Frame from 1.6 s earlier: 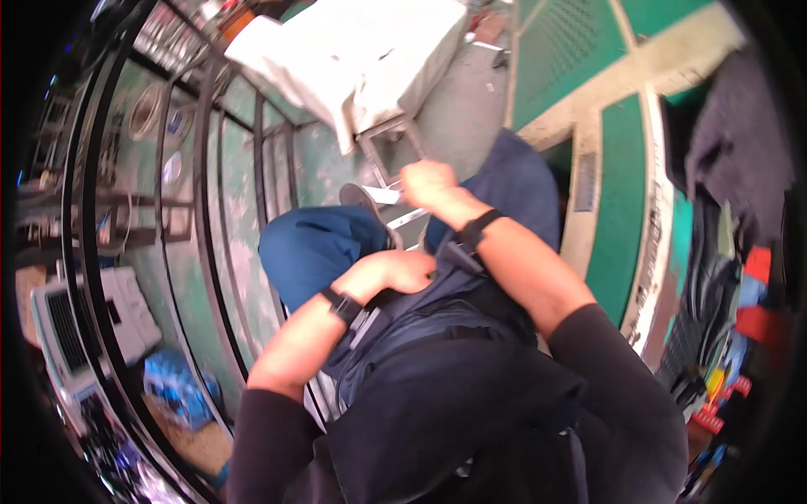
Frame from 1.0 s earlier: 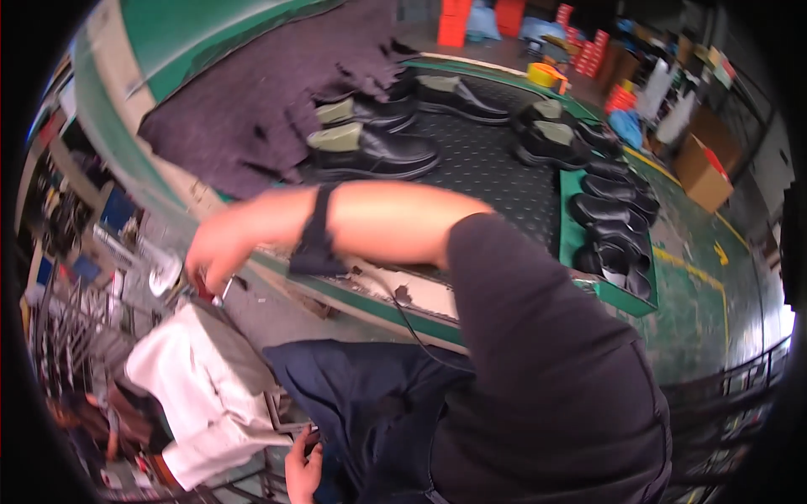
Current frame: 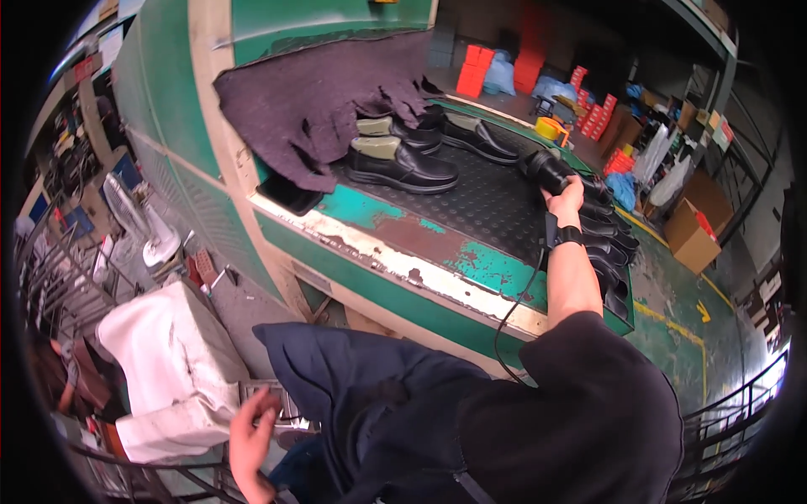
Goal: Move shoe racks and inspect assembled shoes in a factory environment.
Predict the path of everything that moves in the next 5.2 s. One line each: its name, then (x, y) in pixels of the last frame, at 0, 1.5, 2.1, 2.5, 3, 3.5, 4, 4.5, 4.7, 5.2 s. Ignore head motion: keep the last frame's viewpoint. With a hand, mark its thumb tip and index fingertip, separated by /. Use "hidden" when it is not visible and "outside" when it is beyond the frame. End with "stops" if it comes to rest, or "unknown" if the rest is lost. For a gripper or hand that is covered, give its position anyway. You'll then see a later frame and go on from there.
black leather shoe: (547, 170) (340, 454) (348, 459) (320, 435) (324, 438) (309, 428) (319, 434) (296, 339) (240, 431) hidden
green shoe last: hidden hidden hidden hidden hidden hidden hidden (238, 363) (121, 356) (121, 356)
left hand: (271, 414)/(265, 389) (253, 439)/(252, 437) (249, 433)/(259, 417) (323, 451)/(326, 434) (329, 455)/(330, 443) (292, 448)/(298, 416) (296, 462)/(303, 423) (302, 436)/(227, 378) (295, 487)/(198, 467) unknown
right hand: (567, 175)/(569, 177) (260, 422)/(265, 430) (255, 435)/(260, 441) (232, 399)/(243, 415) (235, 413)/(246, 425) (240, 396)/(240, 410) (233, 391)/(236, 411) (246, 347)/(249, 370) (195, 392)/(205, 415) (160, 483)/(153, 481)

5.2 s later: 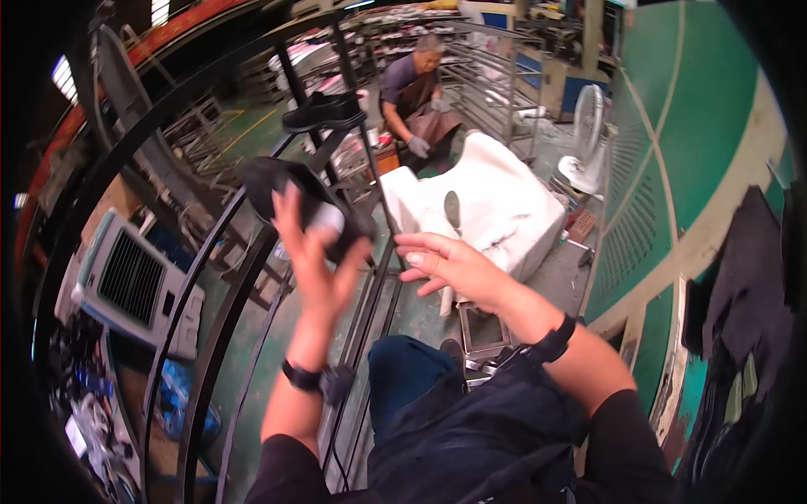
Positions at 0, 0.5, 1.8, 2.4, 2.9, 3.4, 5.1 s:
black leather shoe: (303, 208) hidden hidden (302, 138) stops
black leather shoe: hidden hidden (704, 412) (483, 401) (471, 404) (478, 392) (475, 343)
right hand: (411, 261)/(399, 243) (749, 355)/(746, 345) unknown

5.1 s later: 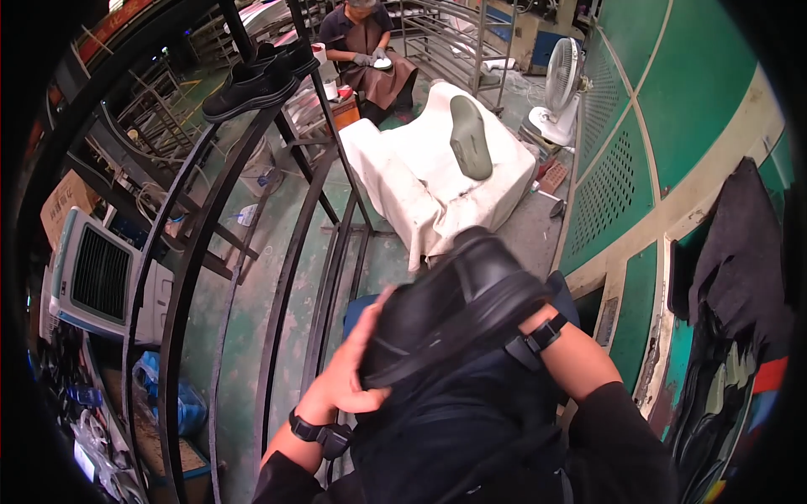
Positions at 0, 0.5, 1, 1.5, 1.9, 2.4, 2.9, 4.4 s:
black leather shoe: (454, 312) (245, 165) (234, 148) (226, 136) (221, 127) stops
black leather shoe: hidden hidden hidden (718, 424) (567, 355) (465, 368) (457, 371) (539, 336)
left hand: (385, 389)/(381, 305) (311, 205)/(284, 193) unknown
right hand: (466, 263)/(448, 264) (392, 244)/(371, 218) (741, 391)/(751, 375) (731, 432)/(728, 418) (641, 291)/(618, 281) (493, 296)/(478, 302) (482, 300)/(468, 305) (512, 321)/(498, 313)

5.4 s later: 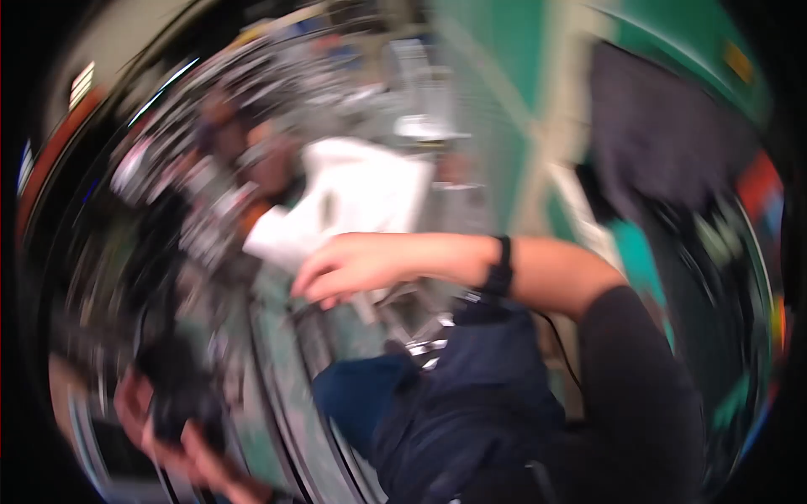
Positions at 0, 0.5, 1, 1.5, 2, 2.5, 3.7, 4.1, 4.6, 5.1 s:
black leather shoe: (179, 391) hidden hidden hidden (147, 394) stops
black leather shoe: hidden (758, 349) (744, 341) (659, 302) (433, 385) (435, 378) (451, 338) (356, 357) hidden hidden
green shoe last: hidden hidden (737, 336) (686, 174) hidden hidden hidden (346, 210) stops
right hand: (314, 296)/(303, 298) (750, 225)/(758, 217) (752, 299)/(757, 302) unknown

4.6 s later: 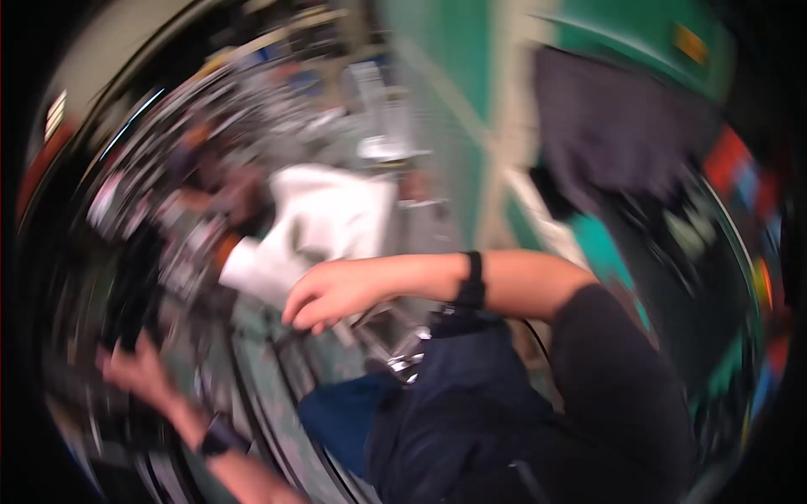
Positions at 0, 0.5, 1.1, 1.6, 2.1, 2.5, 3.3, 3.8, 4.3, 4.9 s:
black leather shoe: hidden (684, 264) (711, 278) (457, 355) (428, 390) (422, 392) (422, 388) (411, 397) (420, 403) (447, 383)
green shoe last: hidden (680, 237) hidden hidden hidden hidden hidden hidden hidden (411, 349)
left hand: (134, 335)/(118, 340) (250, 344)/(230, 323) (409, 355)/(416, 336) (421, 366)/(425, 329) (387, 357)/(381, 354) (383, 332)/(398, 330) (408, 397)/(428, 387) (399, 408)/(422, 400) (403, 416)/(420, 410) (430, 422)/(401, 376)
right hand: (301, 321)/(291, 321) (682, 253)/(687, 228) (717, 245)/(723, 233) (472, 248)/(453, 250) (398, 323)/(395, 331) (393, 334)/(386, 341) (391, 311)/(382, 332) (366, 328)/(364, 342) (416, 339)/(401, 338) (416, 326)/(400, 337)

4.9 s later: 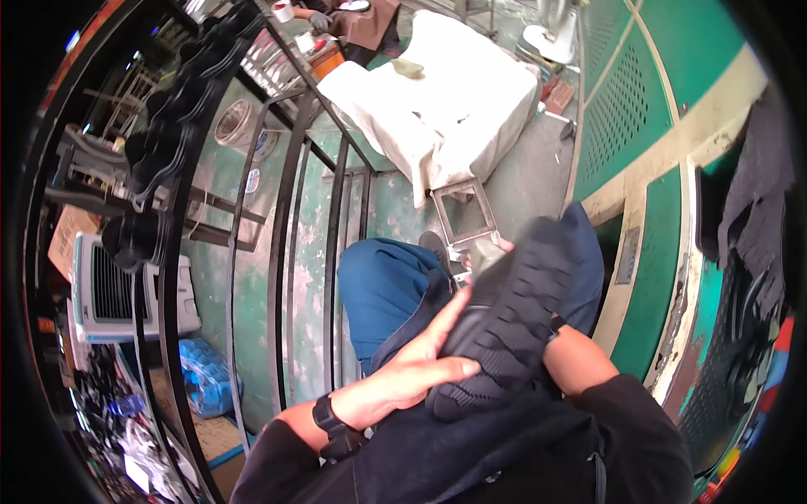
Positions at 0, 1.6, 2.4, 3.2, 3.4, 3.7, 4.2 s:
black leather shoe: (504, 321) hidden hidden (140, 362) stops
black leather shoe: hidden (739, 314) (561, 310) (459, 304) (456, 310) (462, 290) (454, 301)
green shoe last: (485, 256) (414, 89) stops
right hand: (504, 236)/(481, 236) (747, 275)/(762, 277) (682, 246)/(652, 218) (471, 230)/(459, 236) (462, 240)/(451, 241) (481, 204)/(463, 215) (451, 200)/(437, 216)

